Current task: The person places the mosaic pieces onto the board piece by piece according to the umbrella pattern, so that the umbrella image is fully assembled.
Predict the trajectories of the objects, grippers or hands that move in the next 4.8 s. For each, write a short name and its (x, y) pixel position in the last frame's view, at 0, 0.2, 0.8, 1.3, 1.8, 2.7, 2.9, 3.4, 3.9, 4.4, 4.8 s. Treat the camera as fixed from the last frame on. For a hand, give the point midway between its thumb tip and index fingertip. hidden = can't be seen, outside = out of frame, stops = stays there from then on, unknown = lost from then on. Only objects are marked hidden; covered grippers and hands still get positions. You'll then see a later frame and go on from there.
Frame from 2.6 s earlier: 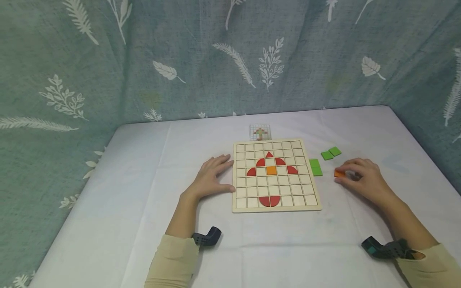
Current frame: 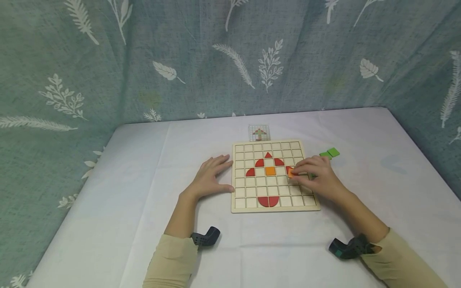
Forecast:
orange square tile: (291, 172) (285, 173) (275, 181) (273, 189) stops
right hand: (284, 177) (278, 178) (267, 185) (265, 193) (264, 194) (266, 189) (268, 185) (278, 175) (294, 162) (313, 152) (322, 147)

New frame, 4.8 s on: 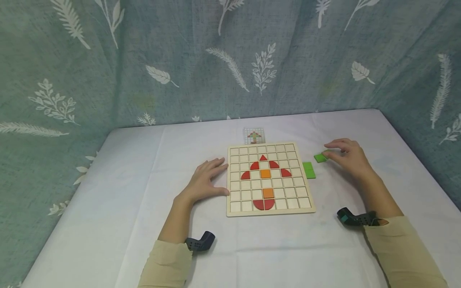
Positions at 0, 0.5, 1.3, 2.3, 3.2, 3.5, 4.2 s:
green square tile: (328, 154) (327, 153) (327, 152) (306, 150) (280, 153) (270, 157) (264, 164)
right hand: (316, 149) (316, 153) (317, 152) (297, 150) (270, 154) (261, 159) (254, 165)

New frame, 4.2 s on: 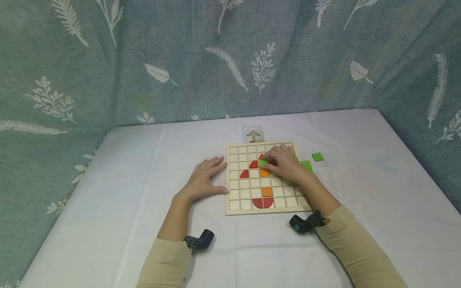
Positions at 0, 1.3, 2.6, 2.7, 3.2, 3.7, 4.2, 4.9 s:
green square tile: (318, 157) (318, 157) (318, 157) (318, 157) (318, 157) (318, 157) (317, 158) (304, 155)
right hand: (253, 163) (259, 161) (293, 159) (296, 158) (307, 158) (307, 157) (307, 158) (294, 155)

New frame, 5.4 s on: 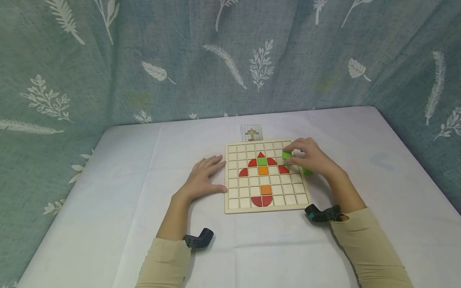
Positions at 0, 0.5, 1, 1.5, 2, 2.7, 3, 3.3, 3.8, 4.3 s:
green square tile: (287, 154) (274, 154) (262, 163) (253, 171) stops
right hand: (277, 156) (264, 155) (251, 165) (244, 173) (244, 173) (251, 169) (258, 164) (266, 161) (276, 158) (292, 158)

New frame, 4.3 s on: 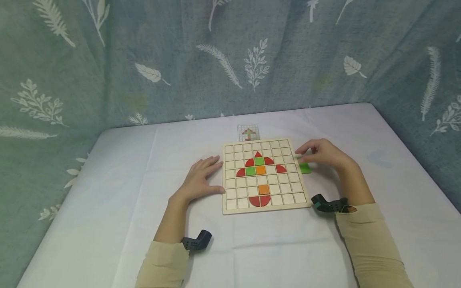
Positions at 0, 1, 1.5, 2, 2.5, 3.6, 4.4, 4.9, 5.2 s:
green square tile: hidden (302, 157) (302, 156) (298, 152) (292, 154) (276, 164) (271, 169) stops
right hand: (289, 157) (293, 157) (294, 156) (289, 153) (284, 155) (266, 167) (262, 171) (262, 170) (266, 168)

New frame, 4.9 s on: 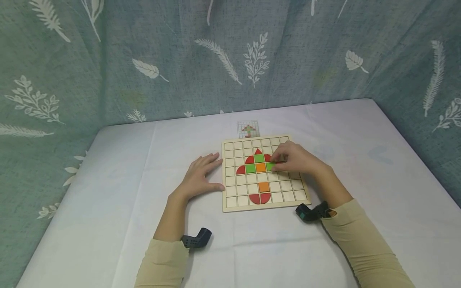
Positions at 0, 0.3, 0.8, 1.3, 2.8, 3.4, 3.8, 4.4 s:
right hand: (262, 167) (266, 165) (278, 163) (287, 163) (295, 165) stops

